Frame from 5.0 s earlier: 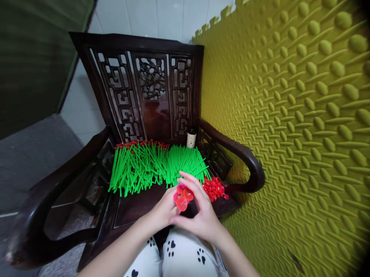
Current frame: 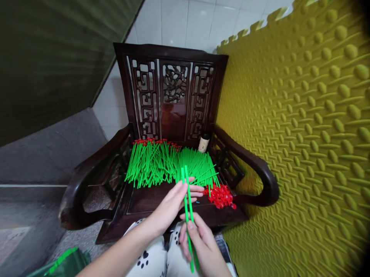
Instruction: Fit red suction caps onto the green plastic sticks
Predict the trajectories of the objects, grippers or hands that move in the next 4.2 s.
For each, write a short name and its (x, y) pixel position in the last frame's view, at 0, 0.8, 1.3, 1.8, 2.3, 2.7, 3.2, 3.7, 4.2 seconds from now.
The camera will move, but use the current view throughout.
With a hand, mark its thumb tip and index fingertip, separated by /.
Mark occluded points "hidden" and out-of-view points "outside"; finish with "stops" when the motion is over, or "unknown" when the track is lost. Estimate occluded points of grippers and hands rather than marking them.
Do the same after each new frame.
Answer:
pair of green plastic sticks: (188, 215) (177, 197) (179, 200) (182, 203) (181, 206) (181, 206) (180, 206) (174, 203) (172, 201)
red suction cap: hidden hidden (219, 202) (220, 206) (220, 207) (219, 210) (218, 208) (210, 200) (208, 201)
left hand: (186, 182)/(195, 181) (199, 198)/(198, 200) (202, 200)/(199, 204) (204, 205)/(205, 211) (205, 209)/(205, 214) (205, 211)/(208, 216) (205, 210)/(206, 215) (200, 201)/(199, 200) (198, 198)/(196, 199)
right hand: (188, 221)/(179, 221) (213, 198)/(211, 198) (220, 201)/(218, 195) (218, 206)/(219, 202) (221, 208)/(221, 202) (220, 210)/(221, 207) (217, 208)/(215, 204) (212, 201)/(211, 196) (213, 199)/(212, 199)

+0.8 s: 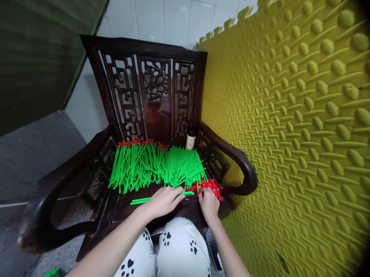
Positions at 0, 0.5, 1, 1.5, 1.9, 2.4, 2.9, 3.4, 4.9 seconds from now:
pair of green plastic sticks: (163, 198) (166, 201) (168, 204) (167, 207) (167, 207) (166, 207) (160, 205) (159, 203) (171, 211)
red suction cap: hidden (205, 198) (204, 202) (204, 202) (204, 206) (204, 204) (197, 197) (194, 197) (208, 220)
left hand: (185, 196)/(185, 198) (188, 198)/(186, 202) (190, 202)/(191, 208) (190, 207)/(192, 211) (191, 208)/(194, 212) (191, 208)/(192, 212) (187, 199)/(186, 198) (184, 196)/(183, 197) (193, 211)/(191, 217)
right hand: (201, 193)/(200, 193) (205, 197)/(204, 191) (203, 201)/(203, 198) (205, 204)/(205, 198) (204, 206)/(206, 202) (202, 203)/(201, 200) (201, 197)/(199, 192) (200, 194)/(200, 195) (206, 206)/(205, 205)

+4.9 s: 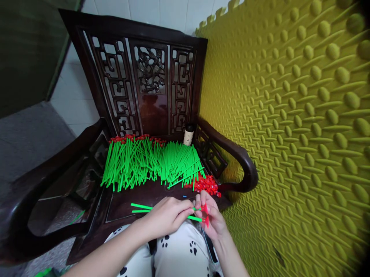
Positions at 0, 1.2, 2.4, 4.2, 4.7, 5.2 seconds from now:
pair of green plastic sticks: (168, 212) (165, 209) (160, 206) (111, 160) hidden hidden
red suction cap: (207, 221) (204, 217) (199, 202) hidden hidden hidden
red suction cap: (205, 209) (202, 205) (197, 197) hidden hidden hidden
left hand: (191, 211)/(189, 218) (190, 209)/(187, 214) (189, 201)/(189, 205) (120, 164)/(114, 162) (125, 167)/(123, 162) (129, 167)/(140, 161)
right hand: (205, 206)/(204, 205) (201, 204)/(204, 202) (194, 203)/(195, 193) unknown

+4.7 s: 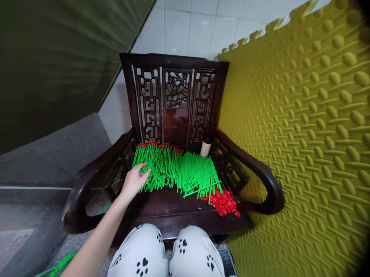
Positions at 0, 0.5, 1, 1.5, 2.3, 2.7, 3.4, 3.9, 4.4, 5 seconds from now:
bundle of green plastic sticks: hidden (196, 216) (197, 187) (196, 192) (196, 199) (194, 205) (191, 203) (193, 205) stops
red suction cap: hidden hidden hidden hidden hidden hidden (218, 203) (223, 210) (226, 215) (227, 211)
left hand: (151, 170)/(148, 165) (158, 170)/(166, 166) (205, 183)/(208, 185) (205, 188)/(207, 190) (207, 200)/(203, 204) (206, 207)/(205, 211) (206, 204)/(203, 208) (211, 208)/(209, 210) (212, 214)/(209, 217) (211, 214)/(211, 217)

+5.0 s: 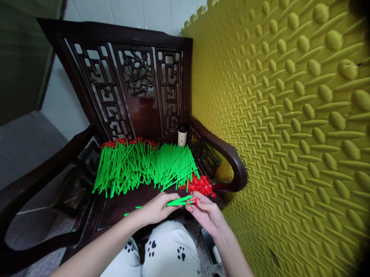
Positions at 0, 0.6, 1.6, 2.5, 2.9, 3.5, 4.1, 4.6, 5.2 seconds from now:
bundle of green plastic sticks: (162, 205) (156, 206) (154, 210) (149, 209) (149, 210) (152, 211) (154, 204) (151, 206) (153, 208)
red suction cap: (195, 201) (191, 201) (193, 209) (189, 210) (187, 205) (191, 210) (186, 196) (186, 200) (188, 209)
red suction cap: hidden hidden hidden hidden hidden hidden hidden (193, 186) (190, 200)
left hand: (182, 207)/(183, 209) (176, 206)/(176, 209) (175, 212)/(176, 216) (171, 212)/(171, 215) (171, 209)/(172, 212) (176, 213)/(175, 216) (173, 198)/(169, 204) (174, 201)/(168, 207) (176, 206)/(171, 210)
right hand: (196, 203)/(195, 200) (191, 202)/(190, 198) (193, 210)/(194, 203) (189, 212)/(188, 207) (187, 208)/(186, 200) (190, 213)/(190, 205) (202, 183)/(202, 182) (195, 183)/(195, 183) (190, 201)/(188, 198)

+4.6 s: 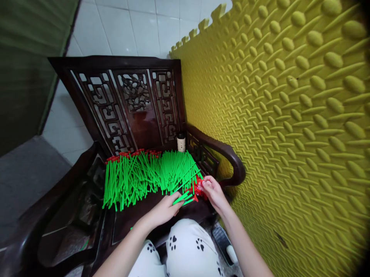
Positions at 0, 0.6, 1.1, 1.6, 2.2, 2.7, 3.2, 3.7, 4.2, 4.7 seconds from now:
bundle of green plastic sticks: (165, 209) (167, 209) (168, 209) (167, 210) (168, 214) (169, 215) (169, 216) (169, 215) (171, 211) (170, 210)
red suction cap: (196, 198) (199, 206) (200, 207) (199, 211) (203, 215) (205, 216) (205, 216) (204, 216) (199, 205) (199, 203)
red suction cap: (200, 185) (199, 197) (200, 199) (199, 201) (202, 203) (202, 203) (202, 203) (201, 204) (197, 198) (197, 198)
left hand: (185, 200)/(181, 207) (188, 204)/(184, 209) (186, 206)/(183, 210) (184, 209)/(184, 211) (187, 212)/(186, 213) (186, 212)/(186, 213) (184, 214)/(188, 211) (184, 215)/(188, 210) (188, 204)/(187, 208) (188, 203)/(188, 207)
right hand: (201, 182)/(201, 182) (199, 198)/(197, 196) (200, 200)/(199, 197) (199, 202)/(196, 197) (200, 202)/(198, 199) (200, 201)/(199, 200) (200, 201)/(200, 201) (199, 202)/(201, 202) (200, 195)/(198, 197) (210, 187)/(211, 185)

